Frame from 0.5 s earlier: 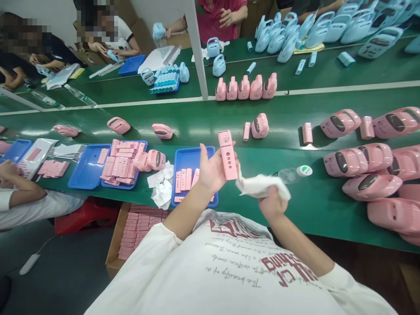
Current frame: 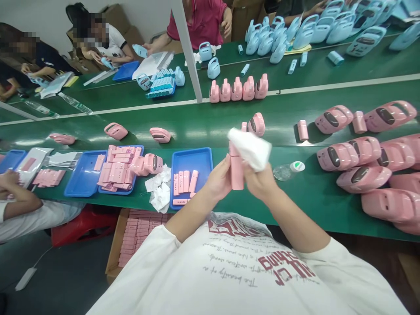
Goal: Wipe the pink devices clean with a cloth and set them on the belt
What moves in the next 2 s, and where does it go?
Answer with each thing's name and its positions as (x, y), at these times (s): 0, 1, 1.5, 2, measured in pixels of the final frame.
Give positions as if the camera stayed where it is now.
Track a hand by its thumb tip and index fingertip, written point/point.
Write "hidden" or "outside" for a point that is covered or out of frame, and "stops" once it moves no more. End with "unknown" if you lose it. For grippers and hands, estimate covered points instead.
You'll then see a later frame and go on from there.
white cloth: (256, 174) (254, 153) (337, 181) (339, 171)
pink toy microphone: (236, 166) (236, 167) (226, 168) (222, 152)
left hand: (228, 152)/(240, 152) (228, 153)/(244, 155) (225, 162)/(233, 165) (226, 143)/(228, 145)

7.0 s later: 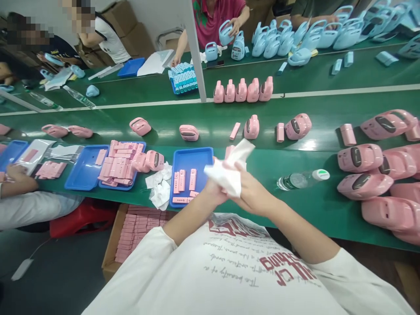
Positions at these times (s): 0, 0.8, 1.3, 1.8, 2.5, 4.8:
white cloth: (228, 171) (229, 175) (254, 181) (249, 159) (253, 155) hidden
pink toy microphone: hidden hidden (231, 174) (239, 180) (252, 189) (216, 125)
pink speaker with handle: (189, 132) (189, 132) (189, 132) (189, 132) (189, 132) (207, 136)
pink speaker with handle: (230, 152) (230, 152) (230, 152) (230, 152) (274, 177) hidden
right hand: (228, 196)/(217, 188) (227, 195)/(218, 178) (266, 182)/(252, 171) (245, 174)/(240, 157) (261, 148)/(252, 163) unknown

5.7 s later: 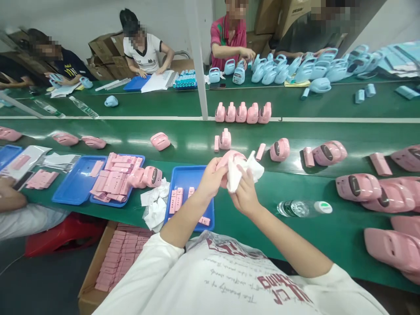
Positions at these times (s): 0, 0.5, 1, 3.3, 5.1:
white cloth: (241, 171) (243, 180) (256, 183) hidden (340, 205)
pink speaker with handle: (229, 163) (230, 175) (238, 190) hidden (203, 155)
right hand: (231, 188)/(225, 176) (240, 205)/(235, 186) (257, 179)/(240, 176) unknown

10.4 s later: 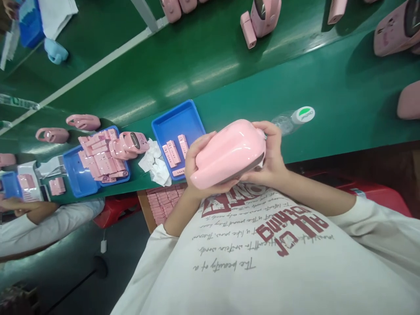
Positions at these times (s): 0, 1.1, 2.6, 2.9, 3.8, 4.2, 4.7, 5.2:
white cloth: (262, 138) hidden hidden hidden (347, 80) (279, 121) (337, 101) (419, 58)
pink speaker with handle: (230, 155) (234, 200) (231, 174) (231, 181) (231, 140) (232, 142) (213, 133) (208, 141)
clear plastic water bottle: (290, 122) (290, 122) (290, 122) (290, 122) (290, 122) (290, 122) (372, 78) (316, 109)
left hand: (239, 186)/(207, 136) (223, 208)/(220, 179) (232, 194)/(223, 166) (229, 200)/(222, 170) (236, 151)/(226, 136) (238, 146)/(235, 139) (216, 139)/(218, 129) (205, 140)/(204, 125)
right hand: (236, 180)/(254, 122) (248, 190)/(230, 166) (238, 191)/(233, 162) (241, 195)/(231, 164) (344, 103)/(365, 61) (290, 124)/(284, 113) (379, 80)/(362, 80) (387, 70)/(380, 72)

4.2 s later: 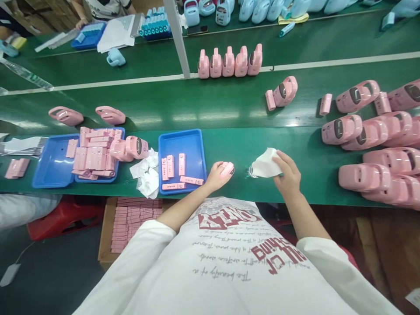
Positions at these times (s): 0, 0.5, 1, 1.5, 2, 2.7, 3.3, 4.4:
white cloth: (265, 164) (303, 162) (343, 150) (305, 134) (221, 149) (223, 174) (242, 176) (226, 151)
pink toy microphone: (182, 164) (182, 164) (182, 164) (182, 164) (182, 164) (182, 164) (182, 164) (214, 173)
pink speaker with handle: (226, 171) (217, 157) (214, 161) (216, 163) (213, 163) (226, 154) (222, 150) hidden
clear plastic water bottle: (255, 170) (321, 154) (289, 163) (274, 162) stops
left hand: (230, 176)/(228, 169) (220, 162)/(221, 155) (213, 159)/(214, 149) (210, 154)/(212, 152) (209, 147)/(212, 151) (226, 148)/(227, 151) (210, 144)/(207, 143) (207, 156)/(223, 172)
right hand: (272, 168)/(268, 159) (327, 156)/(317, 153) (329, 151)/(326, 151) (296, 138)/(293, 151) (221, 167)/(209, 159) (240, 147)/(221, 152) (246, 169)/(244, 168) (234, 148)/(220, 155)

